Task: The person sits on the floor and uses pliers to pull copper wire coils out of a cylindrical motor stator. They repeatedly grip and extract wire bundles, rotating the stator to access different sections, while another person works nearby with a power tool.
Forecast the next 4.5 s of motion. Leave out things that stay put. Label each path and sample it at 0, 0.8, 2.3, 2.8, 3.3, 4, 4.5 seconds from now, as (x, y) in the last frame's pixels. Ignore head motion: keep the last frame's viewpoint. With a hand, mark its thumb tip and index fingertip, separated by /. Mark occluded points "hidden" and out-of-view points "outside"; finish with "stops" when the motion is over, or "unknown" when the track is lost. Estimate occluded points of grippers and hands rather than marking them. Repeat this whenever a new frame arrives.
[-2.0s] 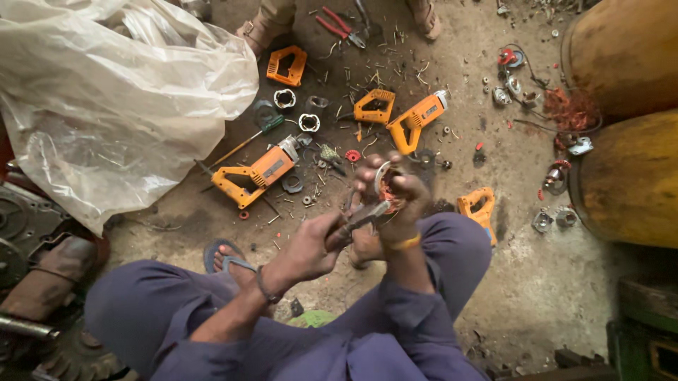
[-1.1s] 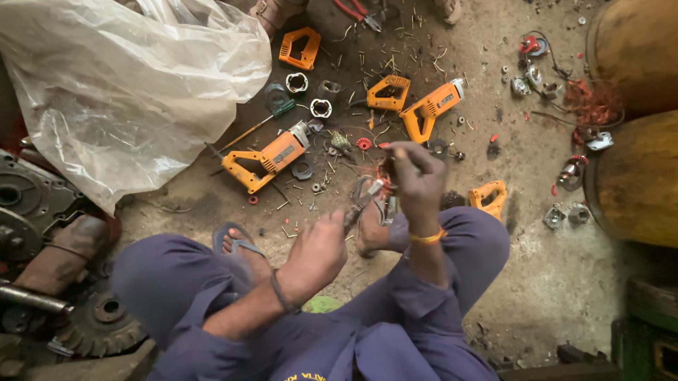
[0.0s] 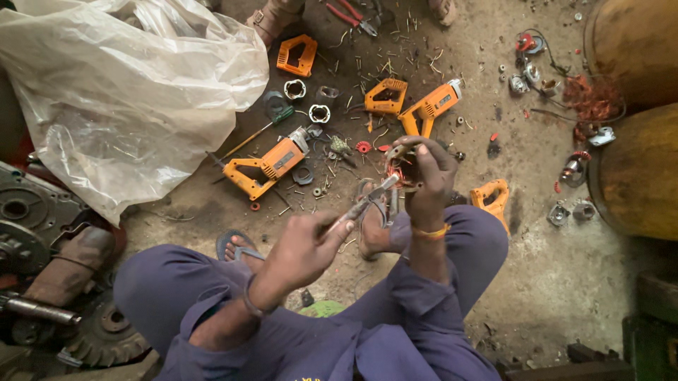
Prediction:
cylindrical motor stator with copper coils: (404, 165) (415, 165) (440, 174) (431, 163) (440, 158) stops
pliers with worn reddish-brown handles: (361, 205) (366, 204) (378, 206) (379, 194) (379, 182) (378, 185) (383, 186)
left hand: (347, 227)/(346, 223) (360, 221)/(357, 207) (372, 220)/(376, 201) (373, 211)/(376, 204) (371, 199)/(371, 183) (375, 206)/(372, 187) (381, 202)/(373, 194)
right hand: (426, 147)/(405, 143) (425, 146)/(403, 148) (477, 149)/(459, 151) (468, 142)/(443, 143) (472, 142)/(456, 134) (445, 142)/(431, 140) (444, 137)/(424, 142)

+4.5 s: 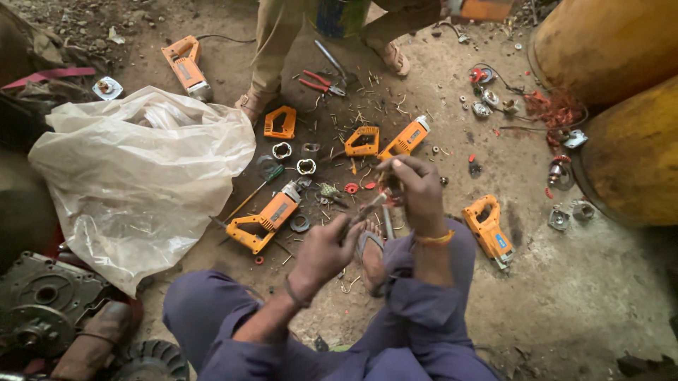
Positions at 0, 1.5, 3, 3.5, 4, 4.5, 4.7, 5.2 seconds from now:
cylindrical motor stator with copper coils: (398, 182) (383, 187) (394, 184) (394, 184) (387, 174) (390, 171) (392, 164) (379, 165)
pliers with worn reddish-brown handles: (361, 215) (363, 217) (349, 195) (364, 218) (354, 201) (360, 200) (361, 195) (360, 213)
left hand: (362, 229)/(354, 224) (359, 222)/(356, 237) (349, 215)/(346, 189) (357, 247)/(337, 255) (348, 217)/(340, 216) (353, 213)/(340, 223) (357, 215)/(344, 202) (359, 244)/(365, 210)
right hand: (399, 163)/(384, 170) (396, 163)/(384, 166) (412, 159)/(399, 159) (408, 165)/(395, 168) (388, 158)/(377, 163) (397, 152)/(383, 151) (406, 138)/(395, 137) (383, 137)/(373, 139)

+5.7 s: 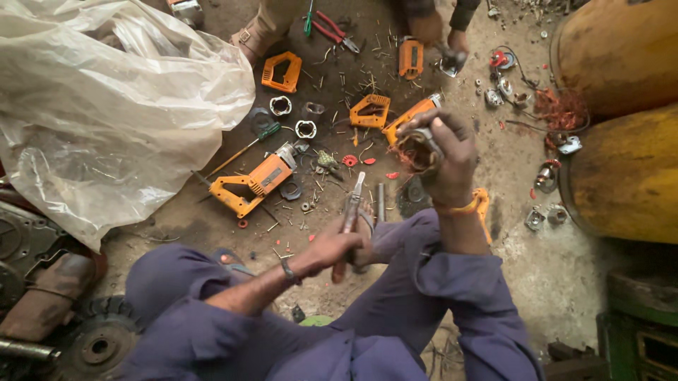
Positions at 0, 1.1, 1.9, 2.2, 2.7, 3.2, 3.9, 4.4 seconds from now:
cylindrical motor stator with copper coils: (420, 150) (440, 154) (422, 158) (434, 158) (420, 162) (418, 154) (445, 155) (448, 164)
pliers with worn reddish-brown handles: (351, 215) (368, 208) (372, 207) (382, 198) (379, 204) (380, 199) (385, 193) (392, 210)
left hand: (364, 243)/(365, 234) (340, 263)/(372, 218) (357, 231)/(371, 221) (357, 223)/(371, 207) (365, 233)/(366, 225) (388, 225)/(371, 235) (374, 216)/(377, 199) (379, 255)/(381, 239)
right hand: (433, 121)/(418, 122) (448, 144)/(447, 120) (417, 145)/(410, 140) (418, 147)/(419, 139) (400, 155)/(402, 143) (399, 142)/(403, 139) (433, 154)/(431, 143) (463, 173)/(441, 159)

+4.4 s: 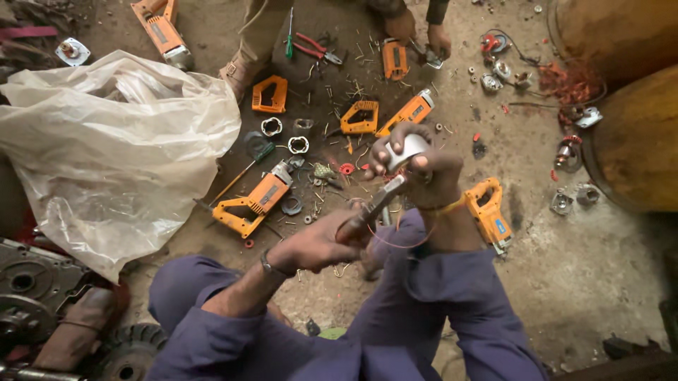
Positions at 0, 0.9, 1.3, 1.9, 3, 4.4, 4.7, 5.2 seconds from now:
cylindrical motor stator with copper coils: (407, 156) (383, 163) (378, 183) (352, 156) (396, 166) (375, 187) (387, 169) (399, 163)
pliers with worn reddish-brown handles: (370, 211) (364, 203) (374, 224) (337, 191) (333, 213) (352, 220) (351, 220) (381, 224)
left hand: (361, 258)/(363, 241) (348, 224)/(353, 209) (350, 271)/(360, 250) (324, 215)/(329, 200) (331, 240)/(342, 228) (344, 234)/(339, 215) (348, 235)/(340, 214) (375, 261)/(370, 248)
right hand: (422, 162)/(401, 151) (363, 126)/(370, 149) (400, 131)/(384, 179) (359, 139)/(337, 145) (427, 134)/(396, 138) (400, 162)/(352, 165) (372, 171)/(372, 154) (396, 146)/(385, 135)

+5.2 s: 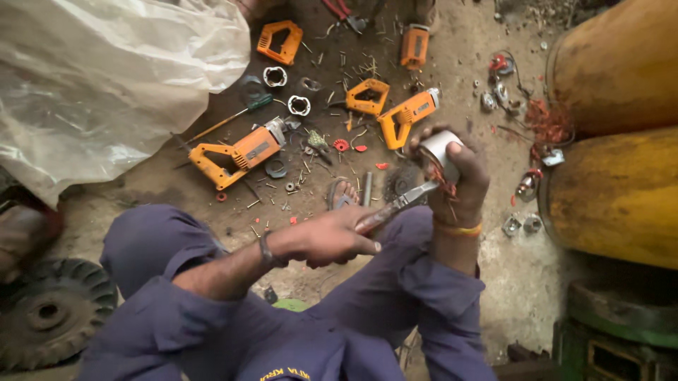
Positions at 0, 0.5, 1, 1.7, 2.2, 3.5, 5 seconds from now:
cylindrical motor stator with copper coils: (441, 158) (433, 157) (425, 155) (422, 161) (445, 163) (462, 182) (456, 170)
pliers with worn reddish-brown handles: (389, 211) (376, 199) (389, 198) (357, 193) (396, 221) (396, 231) (397, 229)
left hand: (376, 246)/(371, 232) (355, 222)/(362, 192) (371, 219)/(378, 184) (355, 207)/(351, 187) (379, 271)/(387, 250) (402, 252)/(394, 253) (402, 247)/(401, 264)
right hand: (445, 139)/(433, 125) (453, 134)/(430, 126) (444, 133)/(416, 129) (422, 141)/(407, 145) (471, 155)/(445, 144) (451, 184)/(449, 175) (474, 170)/(461, 168)

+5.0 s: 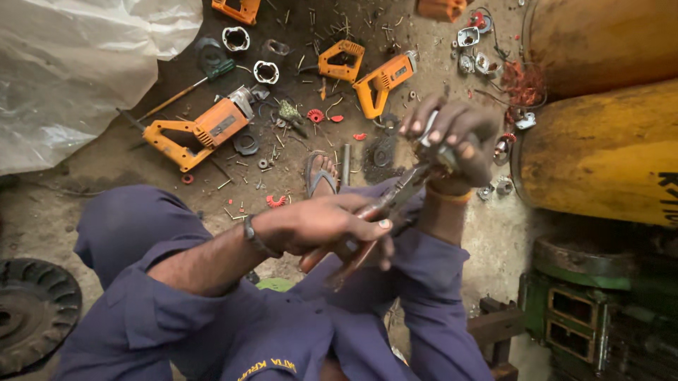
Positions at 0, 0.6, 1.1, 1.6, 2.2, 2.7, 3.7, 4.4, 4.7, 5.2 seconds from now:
cylindrical motor stator with copper coils: (443, 146) (429, 99) (461, 136) (460, 135) (530, 92) (457, 136) (414, 106) (369, 87) (367, 110) (410, 118)
pliers with worn reddish-brown handles: (381, 208) (382, 152) (394, 208) (394, 211) (370, 281) (306, 183) (232, 190) (249, 228) (249, 228) (239, 198)
left hand: (387, 228)/(386, 244) (374, 173)/(372, 155) (389, 240)/(397, 234) (399, 235)/(405, 245) (364, 280)/(376, 257) (308, 203)/(303, 201) (244, 194)/(240, 195) (354, 102)/(355, 61) (348, 102)/(354, 70) (258, 192)/(241, 185)
right hand: (463, 146)/(448, 143) (454, 68)/(436, 75) (520, 111)/(492, 120) (514, 123)/(491, 126) (567, 64)/(545, 65) (502, 105)/(476, 108) (447, 105)/(419, 86) (403, 83)/(358, 74) (400, 110)/(360, 84) (387, 133)/(437, 94)

